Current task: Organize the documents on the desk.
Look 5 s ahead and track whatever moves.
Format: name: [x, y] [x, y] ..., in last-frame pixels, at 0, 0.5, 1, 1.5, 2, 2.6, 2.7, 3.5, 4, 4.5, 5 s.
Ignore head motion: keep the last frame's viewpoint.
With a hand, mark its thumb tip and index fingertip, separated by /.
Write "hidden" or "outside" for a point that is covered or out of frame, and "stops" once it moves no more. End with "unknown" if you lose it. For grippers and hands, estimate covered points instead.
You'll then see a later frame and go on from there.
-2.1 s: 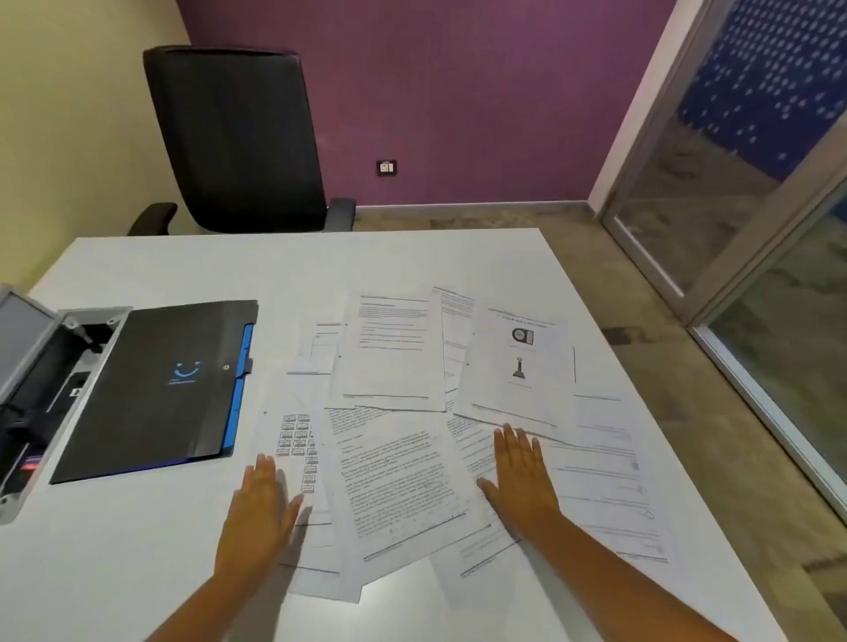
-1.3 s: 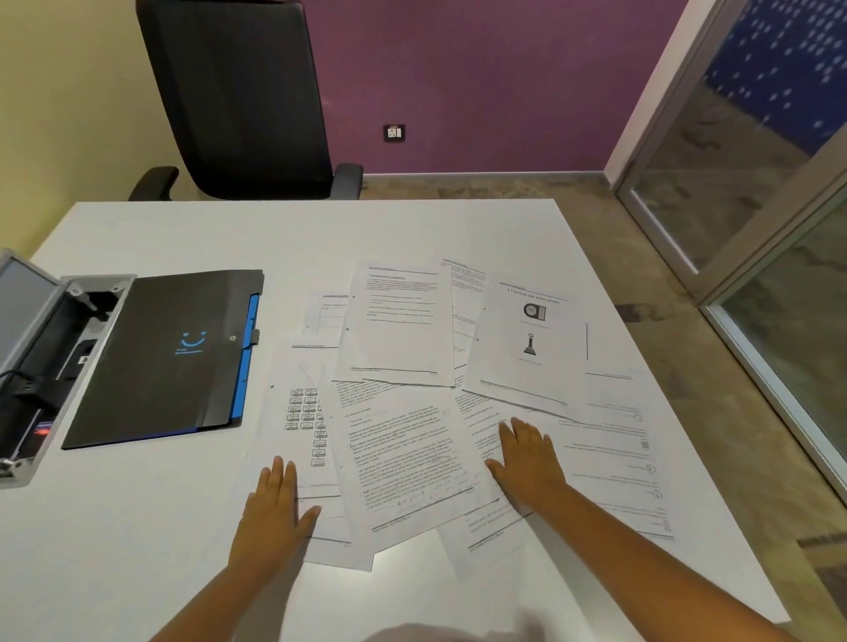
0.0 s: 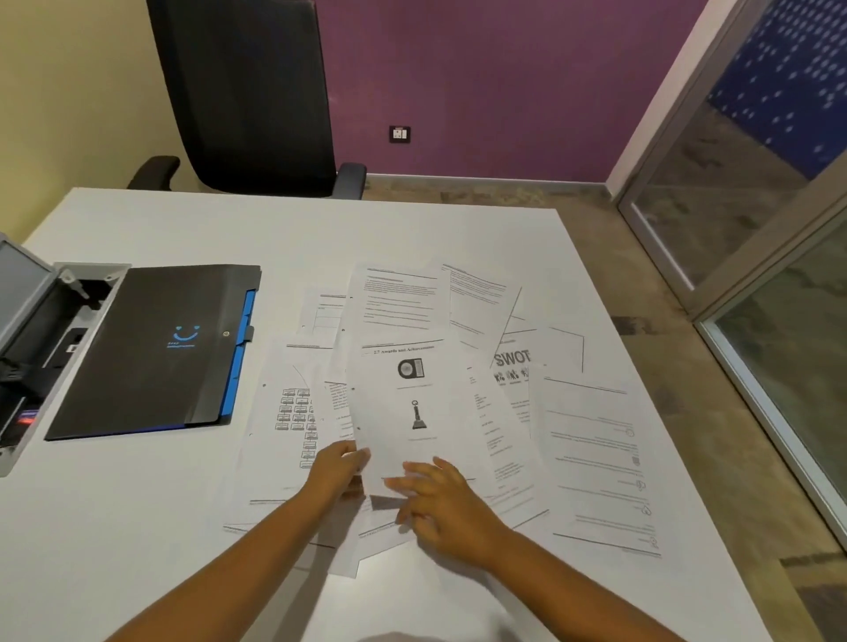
sheet with two award pictures: [418, 414] [419, 425] [428, 439] [464, 442] [495, 378] [471, 367] [456, 413] [412, 396] [296, 468] [296, 473] [262, 488]
sheet with short printed lines: [506, 463] [506, 463] [520, 507] [557, 451] [631, 383] [649, 385] [605, 417] hidden hidden hidden hidden
sheet with ruled rows and small icons: [596, 457] [596, 457] [596, 457] [596, 457] [596, 457] [596, 457] [596, 457] [596, 457] [596, 457] [588, 473] [428, 410]
left hand: [368, 453]/[371, 458] [347, 477]/[357, 476] [362, 501]/[370, 497] [403, 488]/[393, 494] [439, 429]/[439, 438] [403, 364]/[393, 340] [400, 388]/[389, 366] [332, 411]/[335, 407] [218, 492]/[216, 488] [233, 486]/[228, 475] [378, 423]/[388, 431]
right hand: [411, 517]/[396, 520] [539, 480]/[569, 469] [490, 459]/[501, 461] [541, 453]/[536, 445] [590, 399]/[585, 392] [513, 409]/[519, 382] [496, 425]/[502, 399] [467, 411]/[473, 393] [518, 483]/[582, 452] [557, 486]/[584, 449] [431, 443]/[429, 399]

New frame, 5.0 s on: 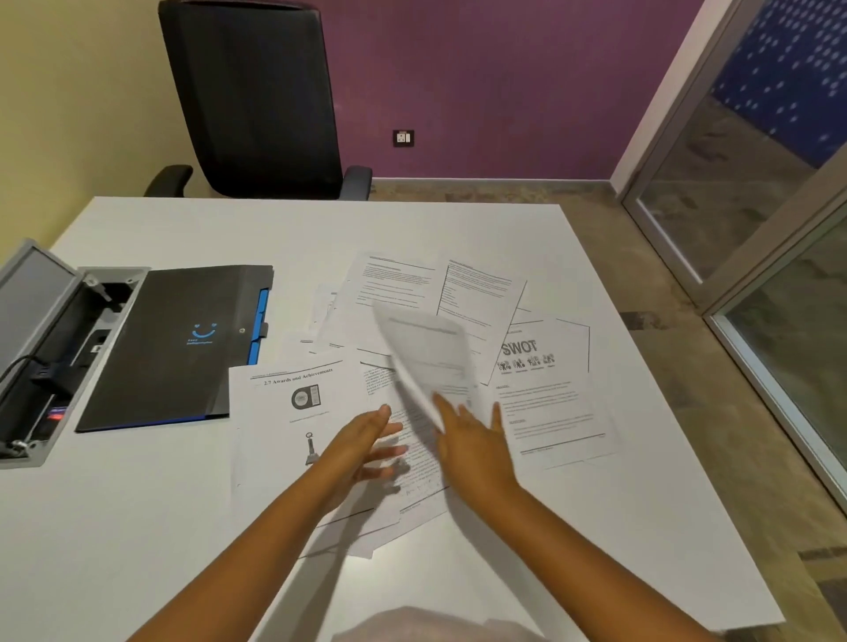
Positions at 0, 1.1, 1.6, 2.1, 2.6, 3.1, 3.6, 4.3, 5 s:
sheet with ruled rows and small icons: [437, 377] [382, 468] [406, 451] [388, 463] [342, 439] [445, 283] hidden hidden hidden
sheet of dense paragraphs: [417, 463] [450, 425] [509, 414] [498, 378] [417, 432] [453, 405] [461, 366] [460, 378] [343, 466]
left hand: [389, 407]/[399, 416] [322, 476]/[324, 464] [354, 454]/[354, 441] [347, 442]/[348, 448] [359, 455]/[359, 450] [395, 389]/[401, 374] [398, 359]/[396, 334] [415, 361]/[409, 342] [281, 457]/[255, 453]
right hand: [441, 426]/[438, 385] [457, 462]/[462, 455] [580, 445]/[580, 440] [566, 419]/[566, 413] [478, 476]/[474, 455] [501, 435]/[510, 404] [500, 386]/[509, 368] [496, 386]/[509, 370] [401, 440]/[408, 432]

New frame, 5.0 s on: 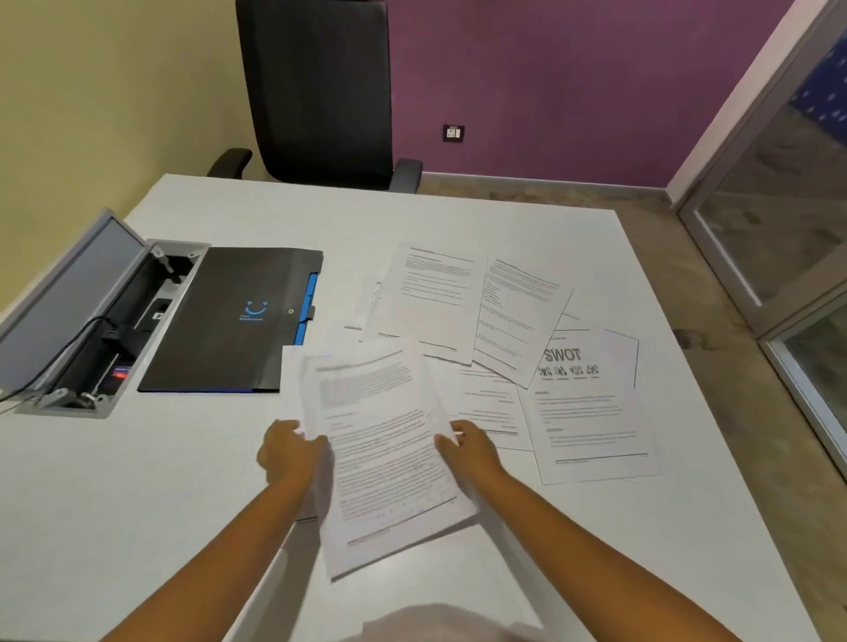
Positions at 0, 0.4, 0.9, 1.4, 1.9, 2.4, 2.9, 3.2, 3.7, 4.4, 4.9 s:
sheet with two award pictures: [294, 390] [354, 362] [389, 359] [416, 260] hidden hidden hidden hidden hidden hidden hidden
sheet of dense paragraphs: [384, 453] [380, 470] [424, 465] [449, 359] [456, 380] [394, 388] [332, 461] [333, 456] [342, 465] [332, 465] [320, 462]
sheet with organization chart: hidden hidden hidden [415, 465] [415, 465] [415, 465] [417, 417] [418, 420] [428, 421] [541, 458] [472, 379]
hole-punched sheet with footer line: hidden hidden hidden [402, 525] [402, 525] [402, 525] [402, 525] [402, 525] [462, 501] [543, 558] [501, 513]
left hand: [322, 437]/[298, 430] [331, 454]/[316, 447] [372, 453]/[372, 441] [390, 361]/[378, 341] [402, 365]/[395, 355] [348, 396]/[343, 389] [290, 463]/[281, 457] [288, 452]/[285, 463] [309, 461]/[291, 459] [274, 446]/[241, 443] [443, 419]/[444, 410]
right hand: [438, 434]/[445, 427] [441, 453]/[441, 442] [494, 450]/[490, 454] [524, 392]/[531, 377] [484, 385]/[497, 377] [489, 457]/[500, 440] [466, 474]/[488, 488] [453, 472]/[466, 484] [469, 482]/[477, 475] [640, 471]/[640, 486] [559, 419]/[552, 406]

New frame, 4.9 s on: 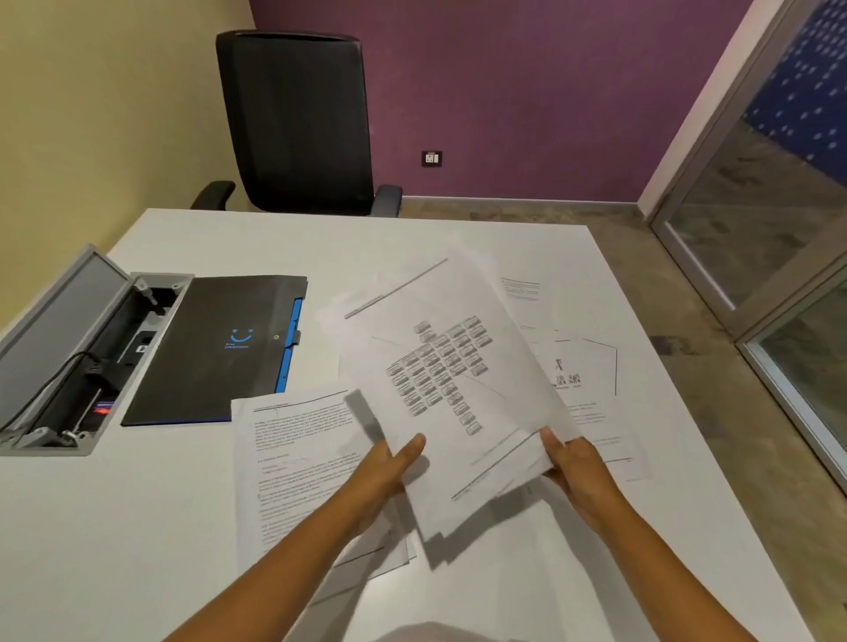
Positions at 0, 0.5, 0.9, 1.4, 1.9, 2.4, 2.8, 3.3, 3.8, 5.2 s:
sheet with organization chart: [447, 390] [460, 403] [448, 415] [339, 440] [348, 484] [348, 418] [370, 415] [385, 399] [328, 409] [326, 417]
sheet with table and text: [355, 327] [355, 327] [355, 327] [355, 327] [355, 327] [355, 327] [355, 327] [355, 327] [355, 327] [399, 364]
left hand: [427, 433]/[430, 425] [405, 401]/[402, 379] [390, 417]/[394, 405] [280, 458]/[266, 458] [272, 501]/[269, 527] [308, 451]/[291, 430] [338, 428]/[322, 400] [356, 468]/[355, 455] [285, 475]/[275, 472] [286, 492]/[271, 488]
right hand: [542, 428]/[535, 416] [495, 418]/[499, 400] [491, 457]/[490, 437] [414, 448]/[419, 433] [412, 504]/[415, 493] [422, 458]/[415, 444] [409, 432]/[415, 413] [423, 460]/[432, 443] [441, 450]/[444, 436] [438, 393]/[438, 399]

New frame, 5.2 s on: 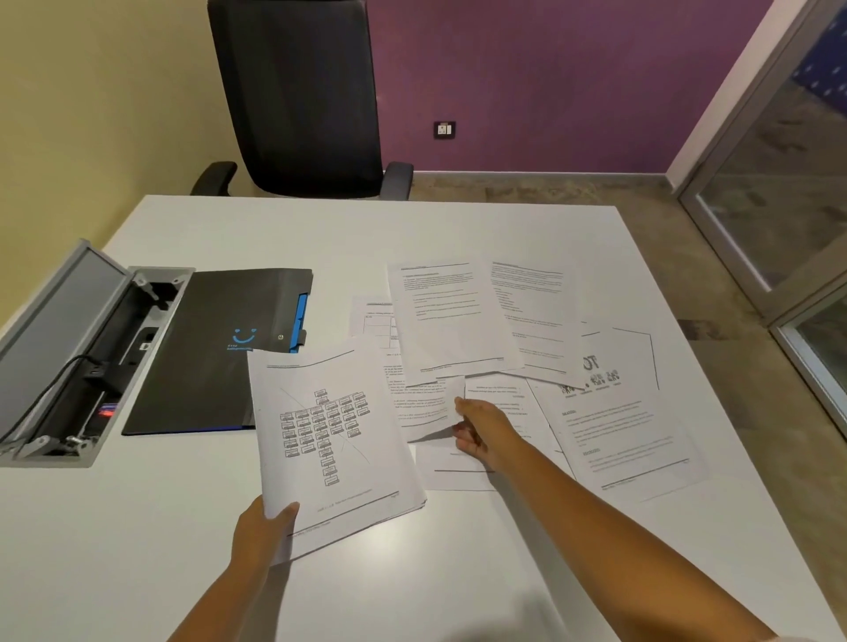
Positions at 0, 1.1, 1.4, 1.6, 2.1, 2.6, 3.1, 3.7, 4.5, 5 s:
sheet with organization chart: [331, 443] [335, 412] [334, 416] [335, 415] [343, 424] [350, 463] [322, 529] stops
sheet with sparse paragraphs: [450, 318] [446, 312] [453, 324] [453, 322] [492, 319] [568, 384] [591, 352] [476, 463] [478, 463] [461, 445]
sheet with table and text: [410, 384] [392, 331] [391, 341] [395, 340] [429, 354] [490, 418] [515, 427] [433, 629] [441, 618] [412, 553]
left hand: [293, 507]/[279, 500] [301, 509]/[277, 492] [301, 505]/[278, 492] [301, 506]/[279, 491] [312, 506]/[275, 480] [309, 503]/[283, 472] [329, 470]/[319, 463] [377, 497]/[391, 501] [380, 508]/[393, 502] [358, 490]/[366, 489]
right hand: [453, 402]/[453, 408] [446, 396]/[443, 399] [481, 407]/[478, 412] [461, 401]/[458, 399] [484, 408]/[489, 391] [549, 455]/[552, 431] [570, 395]/[569, 366] [504, 492]/[502, 478] [508, 509]/[497, 486] [499, 608]/[484, 560]

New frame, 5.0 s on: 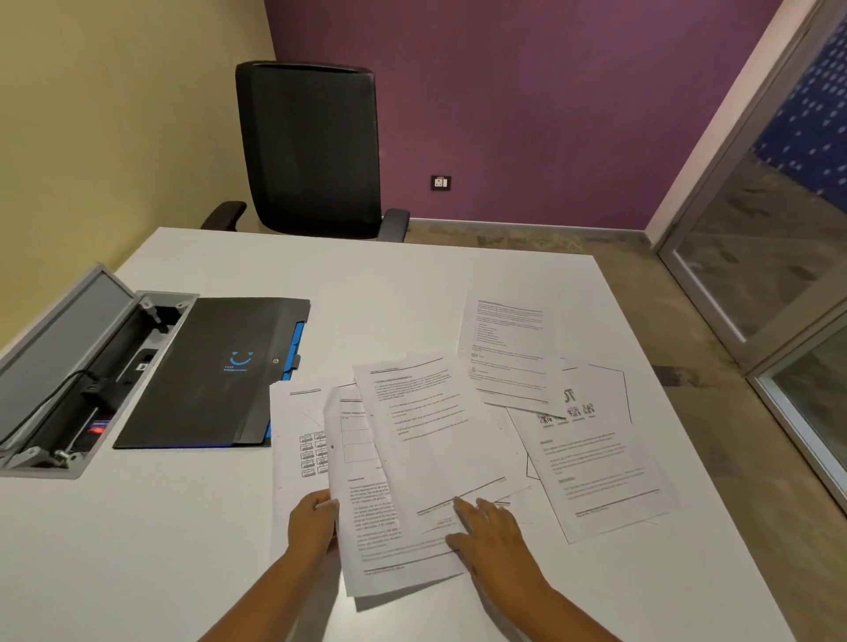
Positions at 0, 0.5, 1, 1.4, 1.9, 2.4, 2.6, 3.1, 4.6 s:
sheet with sparse paragraphs: [434, 439] [435, 420] [437, 408] [436, 410] [412, 469] [416, 447] [438, 404] [438, 422] [381, 416]
sheet with table and text: [384, 496] [390, 506] [390, 501] [384, 505] [387, 596] [413, 561] hidden hidden hidden
left hand: [340, 509]/[348, 508] [348, 523]/[366, 519] [348, 518]/[361, 510] [346, 522]/[361, 514] [357, 502]/[360, 519] [367, 464]/[379, 447] [368, 437]/[381, 422] [387, 467]/[386, 438] [324, 469]/[328, 457]
right hand: [474, 633]/[460, 582] [435, 545]/[415, 520] [449, 515]/[430, 481] [435, 521]/[413, 482] [406, 580]/[392, 565] [474, 500]/[486, 460] [490, 474]/[504, 436] [472, 493]/[478, 477] [437, 466]/[439, 447]

